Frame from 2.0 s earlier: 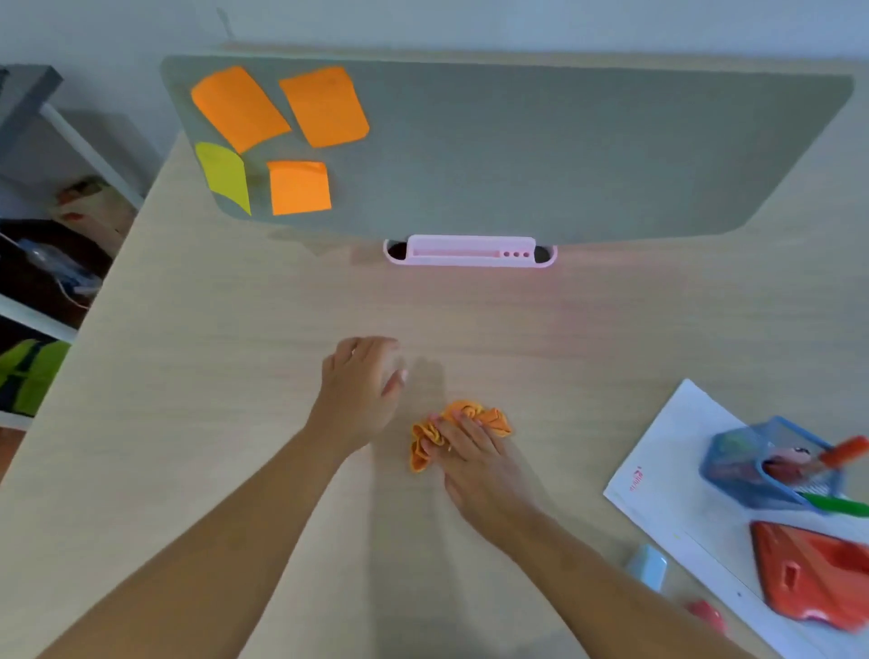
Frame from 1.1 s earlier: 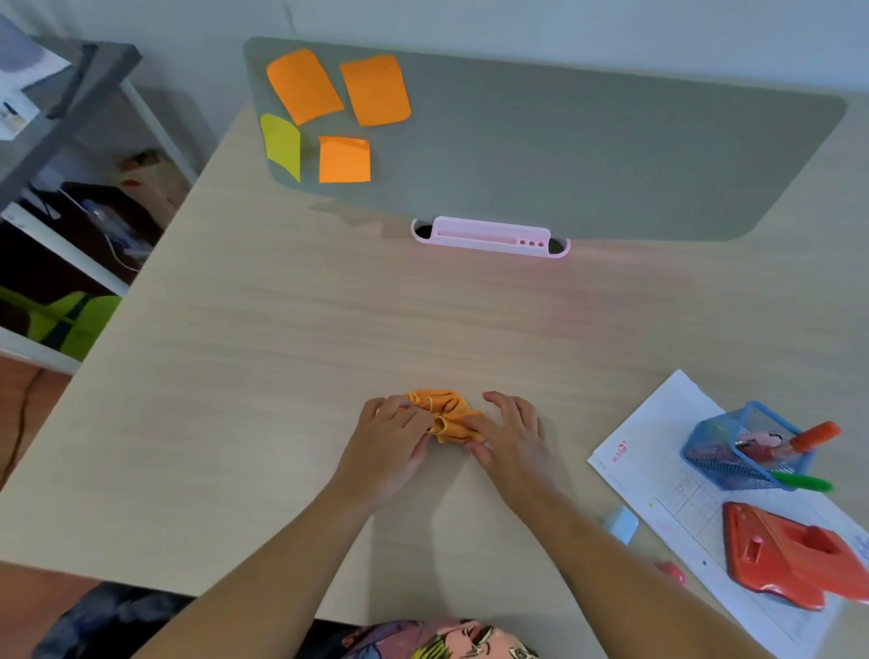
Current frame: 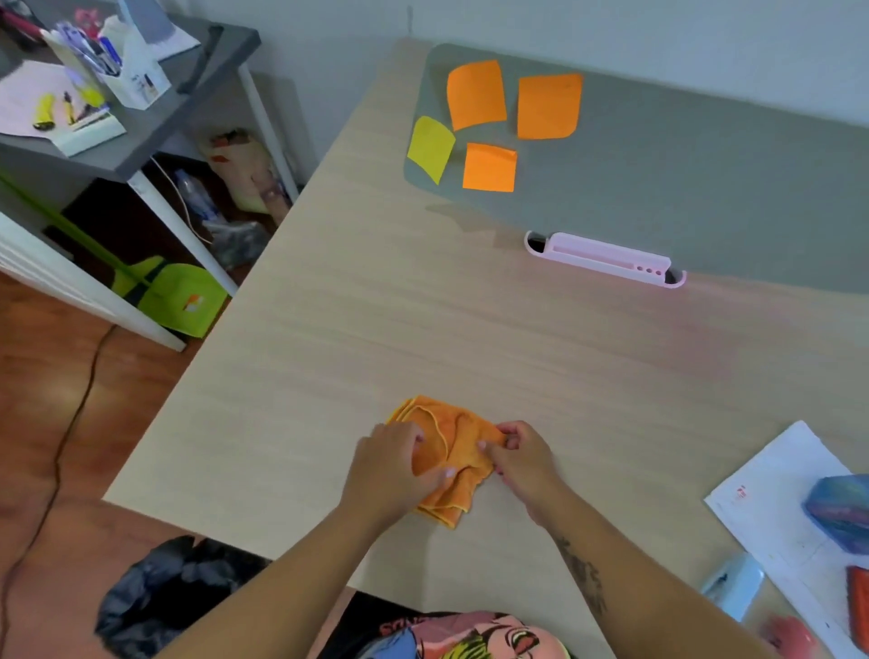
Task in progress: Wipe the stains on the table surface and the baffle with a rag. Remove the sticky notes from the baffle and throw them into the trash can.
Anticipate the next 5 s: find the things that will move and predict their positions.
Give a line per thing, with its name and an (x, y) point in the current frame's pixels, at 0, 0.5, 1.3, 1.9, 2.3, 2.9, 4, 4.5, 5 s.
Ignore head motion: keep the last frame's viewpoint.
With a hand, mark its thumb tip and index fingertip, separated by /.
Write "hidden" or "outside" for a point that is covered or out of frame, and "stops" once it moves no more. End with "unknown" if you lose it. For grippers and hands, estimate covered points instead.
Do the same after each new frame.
orange rag: (445, 458) (445, 458) (446, 459) (344, 425) (305, 421) (308, 404) stops
yellow sticky note: (432, 147) (432, 147) (432, 147) (432, 147) (432, 147) (432, 147) (471, 78) (467, 149) (479, 230)
orange sticky note: (477, 94) (477, 94) (477, 94) (477, 94) (477, 94) (477, 94) (501, 105) (491, 133) hidden
orange sticky note: (490, 167) (490, 167) (490, 167) (490, 167) (490, 167) (490, 167) (544, 142) (529, 147) (515, 247)
left hand: (453, 467)/(425, 443) (446, 441)/(426, 452) (443, 442)/(443, 416) (340, 444)/(325, 391) (300, 414)/(282, 391) (387, 242)/(374, 221) (460, 101)/(450, 105) (461, 169)/(459, 162) (489, 256)/(504, 258)
right hand: (478, 444)/(490, 433) (480, 435)/(487, 433) (482, 450)/(494, 423) (361, 451)/(385, 385) (326, 411)/(349, 352) (508, 172)/(514, 196) (554, 163)/(552, 163) (540, 174)/(564, 160) (531, 258)/(531, 262)

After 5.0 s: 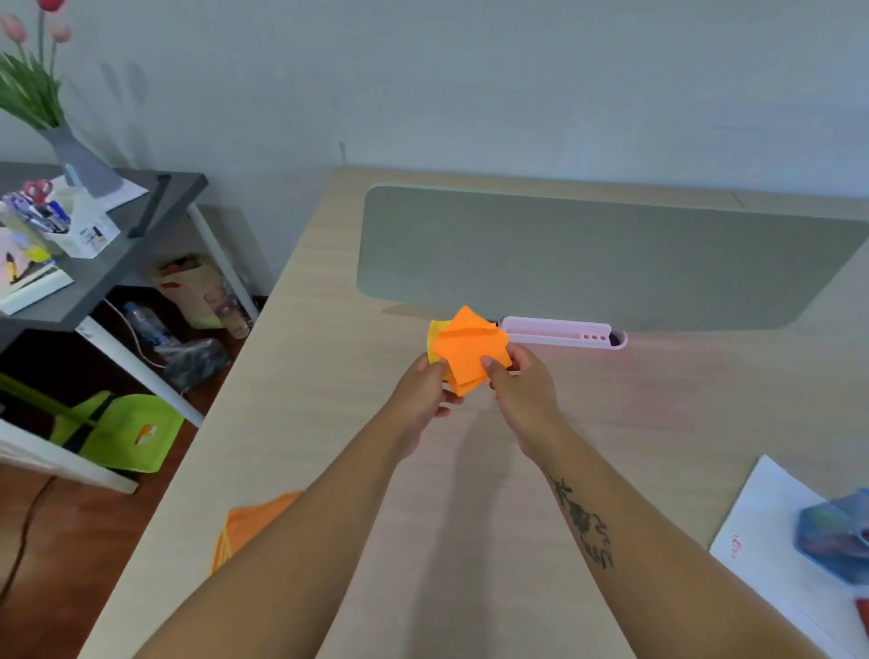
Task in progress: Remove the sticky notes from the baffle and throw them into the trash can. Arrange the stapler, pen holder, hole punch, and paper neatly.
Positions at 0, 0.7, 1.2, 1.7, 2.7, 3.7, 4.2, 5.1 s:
yellow sticky note: (436, 338) (504, 404) (382, 502) outside outside hidden hidden hidden
orange sticky note: (471, 349) (549, 433) (434, 518) outside outside hidden hidden hidden
left hand: (450, 359)/(463, 358) (516, 431)/(521, 422) (400, 523)/(406, 512) outside outside outside outside (714, 653)/(693, 578)
right hand: (488, 355)/(488, 357) (561, 421)/(547, 403) (444, 487)/(438, 478) outside outside outside outside/(198, 652) outside

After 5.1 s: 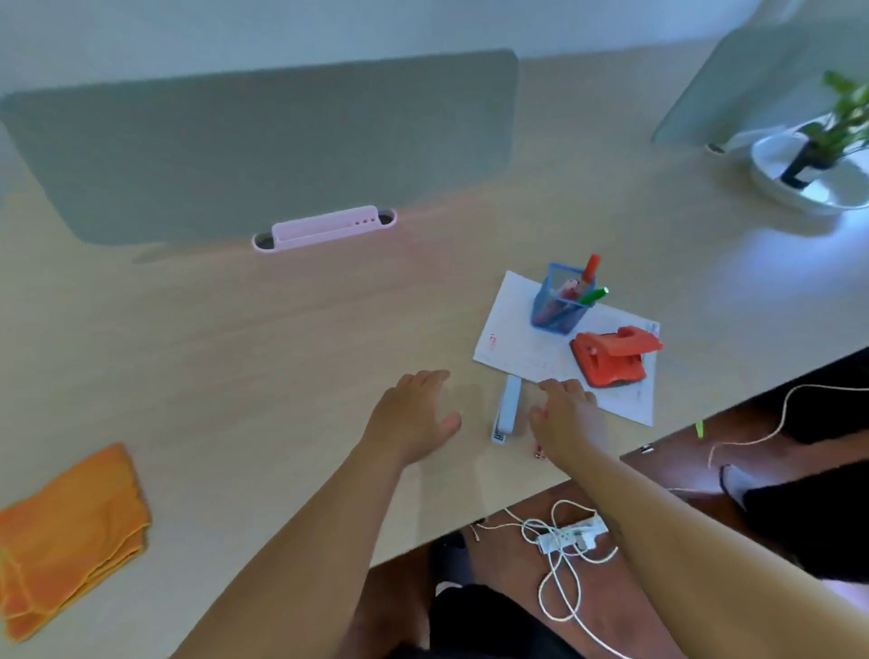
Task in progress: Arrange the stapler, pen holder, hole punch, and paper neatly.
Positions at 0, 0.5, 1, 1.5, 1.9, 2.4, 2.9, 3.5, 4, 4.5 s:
light blue stapler: (506, 408) (507, 408) (440, 363) (380, 186) (395, 4) (419, 52) (418, 65) stops
red stapler: (540, 450) (552, 426) (500, 387) (472, 186) outside (463, 60) stops
blue mesh pen holder: (562, 300) (562, 300) (562, 300) (562, 300) (562, 300) (562, 300) (562, 300) (574, 303) (480, 267) (295, 259)
red hole punch: (614, 356) (614, 356) (614, 356) (614, 356) (614, 356) (614, 356) (614, 356) (593, 366) (544, 306) (427, 235)
left hand: (460, 411)/(445, 370) (528, 400)/(503, 398) (452, 356)/(436, 362) (393, 184)/(372, 183) (411, 13)/(387, 7) (435, 55)/(408, 51) (471, 112)/(454, 107) (574, 317)/(581, 272) (487, 273)/(483, 238) (303, 263)/(292, 234)
right hand: (537, 404)/(543, 387) (551, 394)/(548, 415) (495, 362)/(494, 375) (469, 178)/(466, 173) outside (461, 52)/(466, 40) (523, 81)/(531, 78) (601, 315)/(607, 324) (540, 269)/(551, 273) (415, 211)/(424, 207)

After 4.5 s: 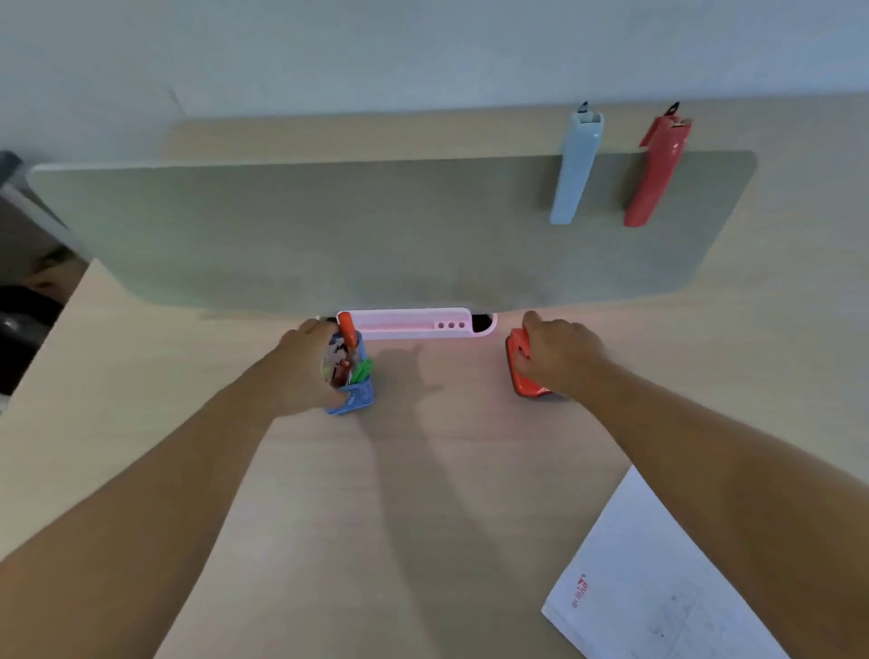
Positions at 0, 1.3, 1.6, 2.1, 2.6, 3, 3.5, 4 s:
blue mesh pen holder: (348, 372) (278, 330) stops
red hole punch: (530, 364) (539, 342) stops
white printed paper: (659, 591) (659, 591) (659, 591) (649, 640) (503, 570) (408, 475) (405, 442) (402, 443)
left hand: (346, 400)/(348, 347) (362, 472)/(347, 424) (501, 546)/(492, 479) (631, 641)/(650, 560) (492, 616)/(468, 539) (402, 517)/(362, 471) (387, 475)/(364, 436) (311, 574)/(299, 531)
right hand: (519, 341)/(534, 335) (572, 482)/(601, 434) (702, 617)/(733, 577) outside/(750, 642) (570, 567)/(586, 525) (470, 501)/(489, 466) (471, 453)/(484, 416) (523, 565)/(543, 519)

